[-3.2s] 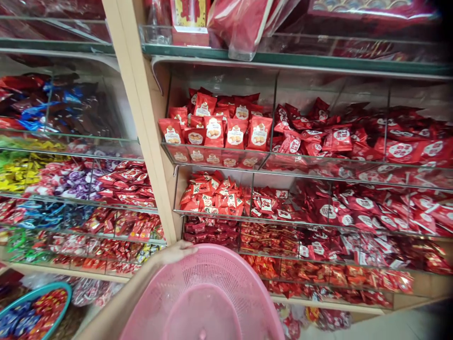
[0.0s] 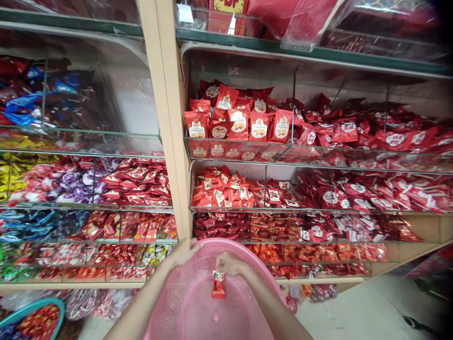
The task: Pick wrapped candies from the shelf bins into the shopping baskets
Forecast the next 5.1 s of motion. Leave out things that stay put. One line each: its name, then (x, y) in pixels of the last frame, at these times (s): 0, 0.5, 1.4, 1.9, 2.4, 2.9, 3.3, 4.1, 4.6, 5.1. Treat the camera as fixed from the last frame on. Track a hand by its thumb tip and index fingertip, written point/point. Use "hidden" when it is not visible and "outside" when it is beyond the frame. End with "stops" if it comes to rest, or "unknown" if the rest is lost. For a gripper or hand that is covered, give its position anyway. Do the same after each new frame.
pink plastic basket: (214, 297) (216, 297) (220, 284) (218, 274) (221, 266) (222, 268) (224, 271) (221, 263) (223, 274) (221, 284)
red wrapped candy with white label: hidden hidden hidden hidden hidden hidden hidden (213, 239) (226, 232) (214, 267)

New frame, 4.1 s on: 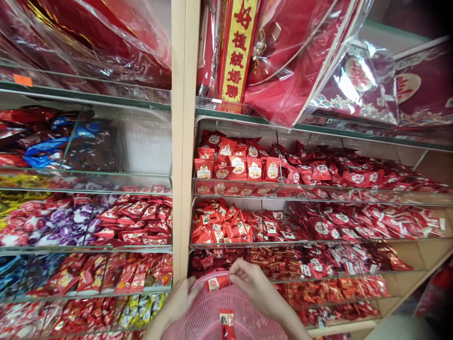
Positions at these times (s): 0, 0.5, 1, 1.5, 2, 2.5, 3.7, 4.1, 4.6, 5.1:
pink plastic basket: (225, 314) (228, 331) outside outside outside outside (229, 337) (233, 332) (233, 335) hidden
red wrapped candy with white label: (218, 282) (231, 273) (216, 320) (213, 323) (217, 324) (209, 333) (215, 331) stops
right hand: (233, 274)/(232, 280) (241, 263)/(240, 265) (225, 307)/(222, 307) (224, 320)/(222, 316) (222, 313)/(224, 318) (219, 339)/(215, 339) (215, 300)/(212, 286) (246, 232)/(232, 223) (245, 229)/(236, 224) (228, 299)/(213, 285)

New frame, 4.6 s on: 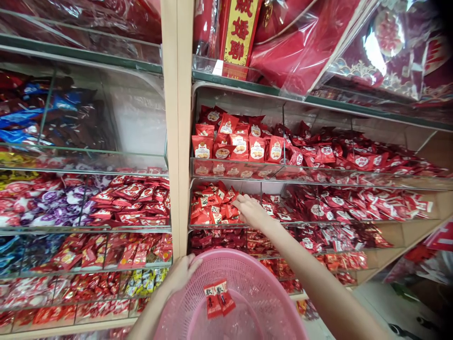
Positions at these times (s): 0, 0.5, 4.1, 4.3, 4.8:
pink plastic basket: (229, 302) hidden (225, 319) (225, 316) (230, 306)
red wrapped candy with white label: hidden (216, 265) (234, 297) stops
right hand: (242, 211)/(234, 207) (224, 274)/(211, 261) (229, 296)/(227, 282) (228, 299)/(228, 284) (231, 226)/(236, 234)

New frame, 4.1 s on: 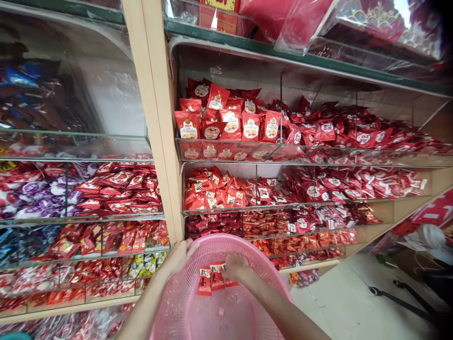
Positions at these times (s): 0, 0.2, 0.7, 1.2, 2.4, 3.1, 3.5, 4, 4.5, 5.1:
pink plastic basket: (221, 295) (221, 293) (226, 284) (225, 280) (222, 290) (221, 294) (220, 294) (220, 293) (221, 294) (220, 290)
red wrapped candy with white label: hidden hidden hidden hidden (214, 248) (222, 259) (225, 262) (222, 267) stops
right hand: (226, 274)/(224, 262) (225, 277)/(224, 264) (224, 211)/(230, 218) (228, 193)/(231, 189) (219, 249)/(219, 245) unknown

